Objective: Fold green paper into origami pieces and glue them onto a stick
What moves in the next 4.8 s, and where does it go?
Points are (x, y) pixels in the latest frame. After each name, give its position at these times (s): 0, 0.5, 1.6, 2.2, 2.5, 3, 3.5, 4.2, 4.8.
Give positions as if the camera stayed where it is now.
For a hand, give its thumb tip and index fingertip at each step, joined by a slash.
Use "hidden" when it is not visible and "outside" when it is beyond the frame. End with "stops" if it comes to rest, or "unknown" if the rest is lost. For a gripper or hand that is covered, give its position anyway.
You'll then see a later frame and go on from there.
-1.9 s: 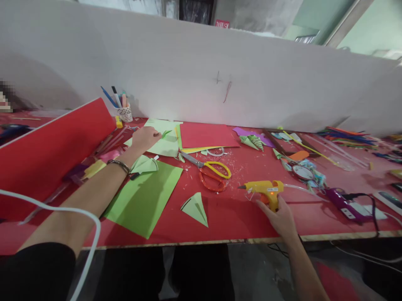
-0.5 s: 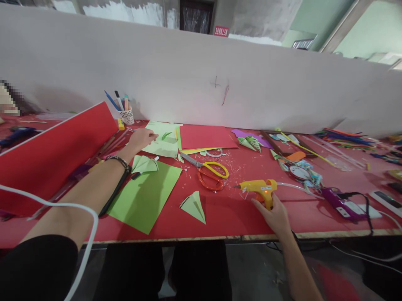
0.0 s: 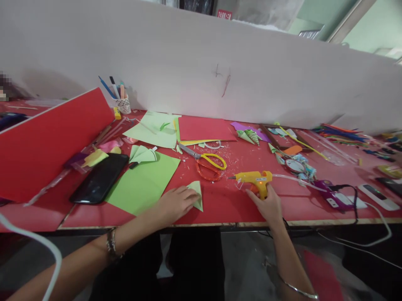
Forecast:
yellow hot glue gun: (257, 179) (234, 186) (222, 188) (221, 184) (220, 181) (220, 177) (219, 172) (222, 167) (262, 158)
left hand: (193, 205)/(201, 198) (187, 207)/(198, 204) (187, 207)/(198, 203) (186, 207)/(197, 203) (185, 207)/(197, 202) (184, 207)/(196, 203) (185, 207)/(196, 204) (185, 206)/(195, 203) (182, 213)/(188, 197)
right hand: (246, 190)/(258, 189) (232, 199)/(241, 184) (232, 196)/(229, 187) (232, 191)/(230, 183) (230, 189)/(229, 180) (230, 185)/(229, 177) (230, 180)/(229, 172) (228, 177)/(230, 168) (261, 168)/(263, 165)

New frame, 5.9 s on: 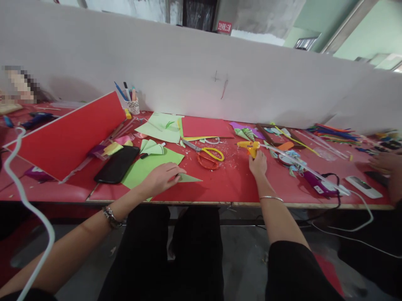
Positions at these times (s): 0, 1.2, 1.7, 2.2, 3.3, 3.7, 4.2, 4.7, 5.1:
light green folded paper cone: (187, 178) (192, 182) (188, 181) (186, 177) (183, 135) (185, 137) (180, 136) (182, 137) (185, 140)
left hand: (179, 176)/(185, 174) (187, 183)/(192, 185) (180, 167)/(180, 165) (176, 166)/(178, 164) (183, 140)/(180, 148) (185, 143)/(182, 149) (182, 140)/(181, 147) (184, 142)/(183, 149) (186, 145)/(185, 151)
right hand: (252, 156)/(255, 151) (250, 175)/(254, 163) (199, 190)/(193, 183) (195, 180)/(194, 184) (187, 144)/(186, 149) (186, 147)/(187, 152) (195, 139)/(190, 146) (191, 146)/(191, 149) (194, 142)/(194, 150)

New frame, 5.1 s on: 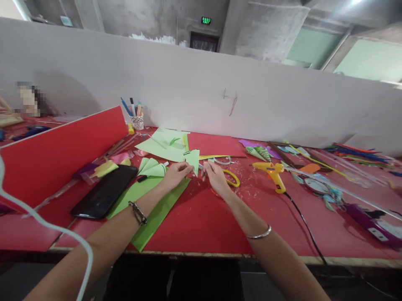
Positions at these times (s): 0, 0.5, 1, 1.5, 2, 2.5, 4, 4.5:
light green folded paper cone: (193, 160) (194, 160) (192, 159) (191, 159) (195, 162) (194, 167) (183, 164) (182, 163)
right hand: (205, 163)/(204, 173) (197, 170)/(198, 174) (199, 167)/(198, 173) (201, 167)/(202, 171) (205, 163)/(206, 166) (198, 168)/(202, 173) (191, 179)/(194, 184) (191, 177)/(190, 184)

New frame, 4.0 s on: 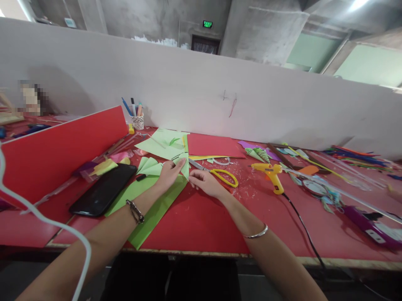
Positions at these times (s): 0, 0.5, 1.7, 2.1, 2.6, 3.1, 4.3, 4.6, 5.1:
left hand: (186, 159)/(174, 172) (183, 157)/(173, 172) (184, 158)/(174, 172) (182, 156)/(181, 169) (191, 165)/(189, 170) (192, 167)/(190, 171) (188, 163)/(189, 166) (191, 165)/(190, 169) (191, 172)/(190, 172)
right hand: (189, 178)/(192, 183) (190, 177)/(188, 184) (191, 179)/(192, 181) (192, 174)/(192, 178) (192, 173)/(196, 184) (192, 170)/(193, 181) (195, 170)/(195, 175) (196, 171)/(193, 174) (196, 170)/(192, 166)

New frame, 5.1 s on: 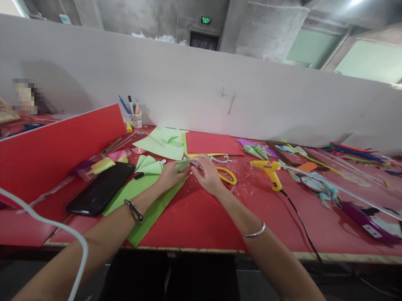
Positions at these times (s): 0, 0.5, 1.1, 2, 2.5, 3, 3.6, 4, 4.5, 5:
light green folded paper cone: (182, 166) (184, 168) (184, 172) (199, 163) (197, 165) (195, 165) (188, 168) (188, 166) (187, 163) (188, 162)
left hand: (189, 169)/(188, 170) (188, 173)/(189, 173) (186, 175)/(189, 173) (183, 161)/(183, 173) (184, 160)/(183, 173) (182, 157)/(184, 172) (188, 162)/(193, 167) (184, 158)/(189, 166) (178, 154)/(189, 158) (178, 152)/(188, 158)
right hand: (194, 167)/(190, 164) (190, 172)/(185, 164) (185, 177)/(183, 177) (196, 166)/(194, 164) (194, 168)/(191, 163) (193, 168)/(190, 163) (184, 177)/(179, 165) (185, 172)/(178, 166) (188, 167)/(180, 160) (191, 164)/(182, 163)

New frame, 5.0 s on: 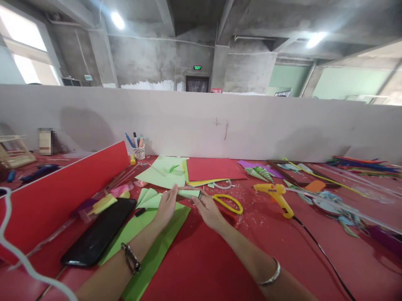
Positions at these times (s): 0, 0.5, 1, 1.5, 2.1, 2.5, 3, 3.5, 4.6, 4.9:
light green folded paper cone: (190, 193) (193, 193) (193, 197) (189, 201) (194, 203) (201, 198) (207, 196) (200, 200) (200, 195) (188, 183)
left hand: (180, 184)/(190, 188) (182, 188)/(191, 189) (191, 201)/(195, 195) (193, 208)/(192, 211) (202, 212)/(199, 211) (198, 201)/(196, 217) (200, 205)/(193, 222) (204, 212)/(197, 221) (197, 200)/(195, 220) (186, 190)/(179, 206)
right hand: (193, 196)/(184, 195) (197, 193)/(189, 194) (193, 198)/(194, 203) (182, 211)/(194, 185) (193, 197)/(187, 194) (194, 198)/(189, 197) (206, 188)/(203, 195) (198, 195)/(192, 201) unknown

